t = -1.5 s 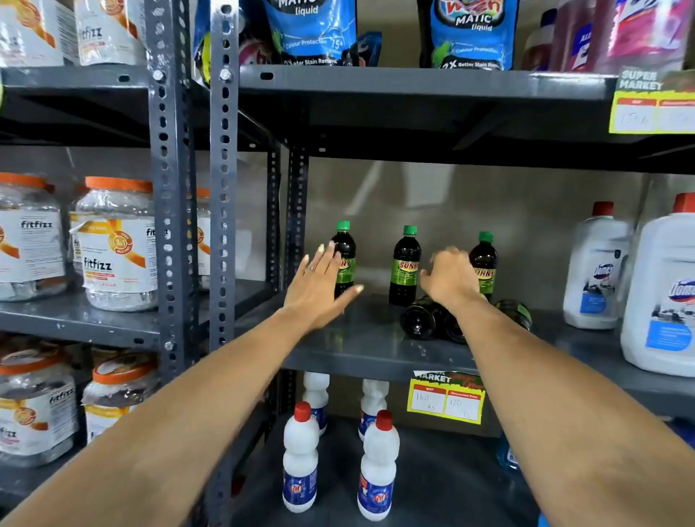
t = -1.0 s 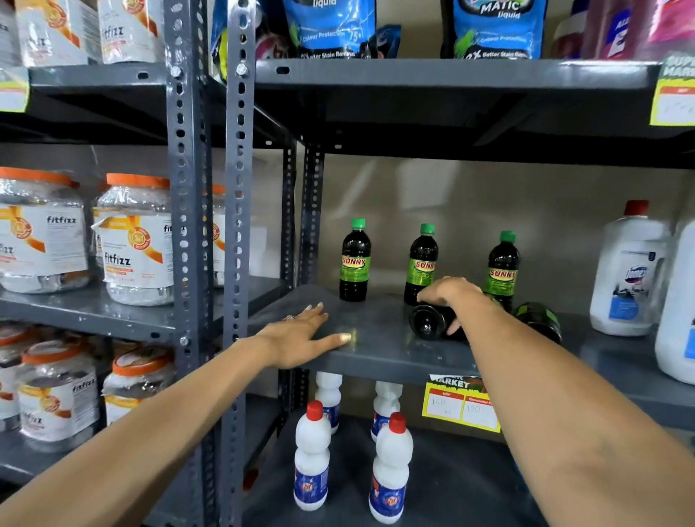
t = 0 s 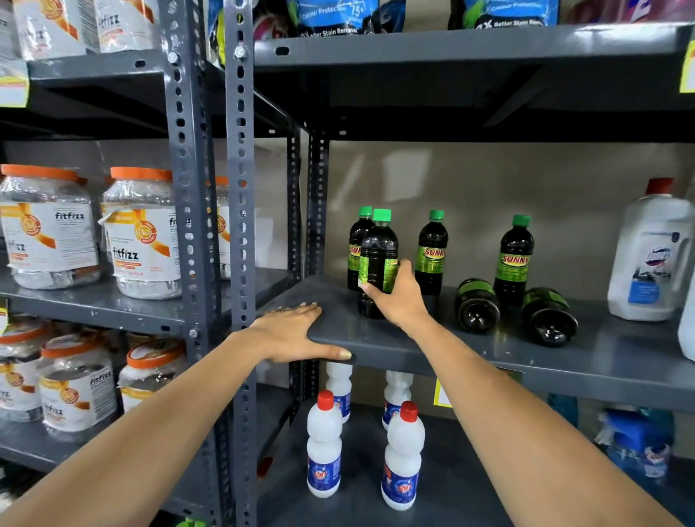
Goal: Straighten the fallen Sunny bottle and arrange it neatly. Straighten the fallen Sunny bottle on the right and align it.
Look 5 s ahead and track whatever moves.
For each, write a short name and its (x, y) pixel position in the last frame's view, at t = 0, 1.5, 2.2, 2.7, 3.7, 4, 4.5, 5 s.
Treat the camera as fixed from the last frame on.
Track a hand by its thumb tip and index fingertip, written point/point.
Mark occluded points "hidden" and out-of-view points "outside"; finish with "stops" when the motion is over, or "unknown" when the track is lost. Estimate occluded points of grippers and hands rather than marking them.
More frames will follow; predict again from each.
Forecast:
dark Sunny bottle with green cap: (378, 266) (359, 264) stops
dark Sunny bottle with green cap: (477, 304) (477, 304) (477, 304) (490, 309) (461, 270) (460, 270) (453, 271) (445, 270)
left hand: (345, 354)/(320, 303) (346, 355)/(319, 303) (348, 355)/(320, 307) (408, 374)/(391, 319) (429, 366)/(405, 318) stops
right hand: (364, 286)/(387, 268) (352, 301)/(374, 271) (366, 295)/(378, 261) (467, 279)/(494, 285) (453, 291)/(465, 272) (447, 292)/(456, 277) (449, 299)/(460, 276) (443, 304)/(459, 276)

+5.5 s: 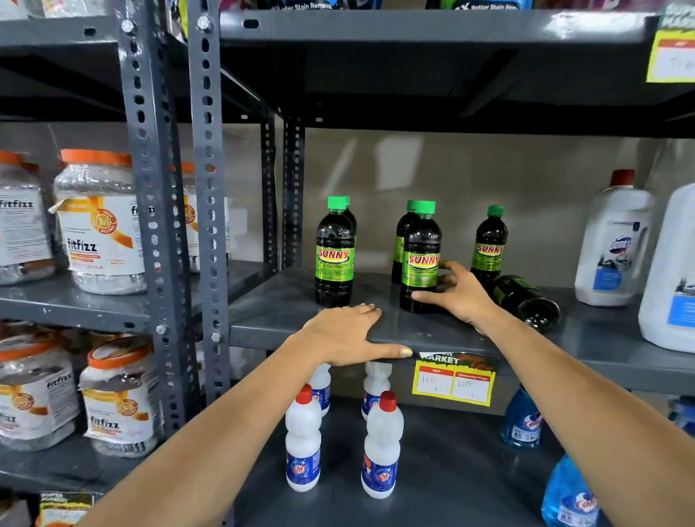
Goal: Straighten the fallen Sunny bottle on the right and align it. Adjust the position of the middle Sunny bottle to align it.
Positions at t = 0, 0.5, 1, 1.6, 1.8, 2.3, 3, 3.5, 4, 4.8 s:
dark Sunny bottle with green cap: (525, 301) (525, 301) (524, 290) (524, 279) (520, 265) (522, 268) (513, 266) (512, 266) (509, 266) (505, 265)
left hand: (407, 351)/(379, 306) (407, 351)/(380, 307) (451, 370)/(435, 318) (454, 360)/(448, 314) (456, 359)/(450, 315) (461, 351)/(440, 313) (461, 345)/(422, 320) (461, 345)/(422, 323) (461, 344)/(423, 319) (436, 313)/(391, 277)
right hand: (412, 296)/(433, 267) (411, 299)/(427, 270) (492, 260)/(508, 250) (511, 270)/(529, 283) (502, 281)/(528, 268) (499, 287)/(527, 266) (495, 288)/(522, 268) (498, 292)/(517, 270) (496, 295)/(521, 271) (485, 296)/(511, 279)

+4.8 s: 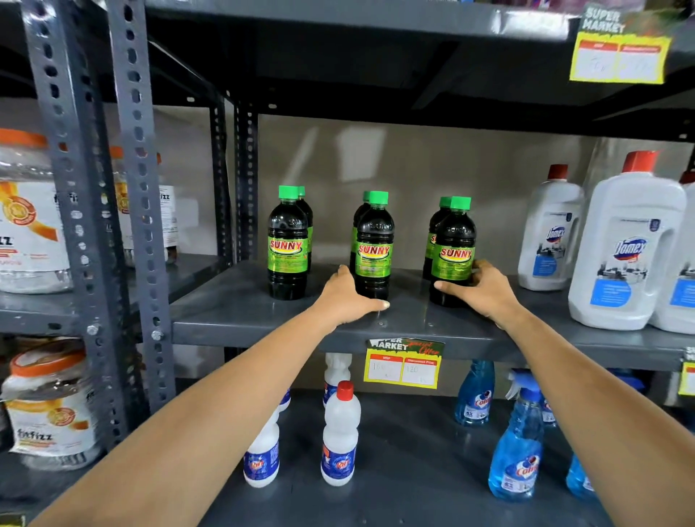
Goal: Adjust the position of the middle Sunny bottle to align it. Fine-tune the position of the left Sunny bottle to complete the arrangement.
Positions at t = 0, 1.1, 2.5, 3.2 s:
dark Sunny bottle with green cap: (288, 247) (288, 247) (287, 246) (271, 250)
dark Sunny bottle with green cap: (453, 254) (467, 262) stops
left hand: (388, 302)/(345, 268) (394, 301)/(365, 276) (272, 347)/(242, 292) (273, 346)/(240, 291)
right hand: (434, 284)/(459, 268) (448, 295)/(472, 276) (272, 282)/(289, 268) (259, 292)/(275, 272)

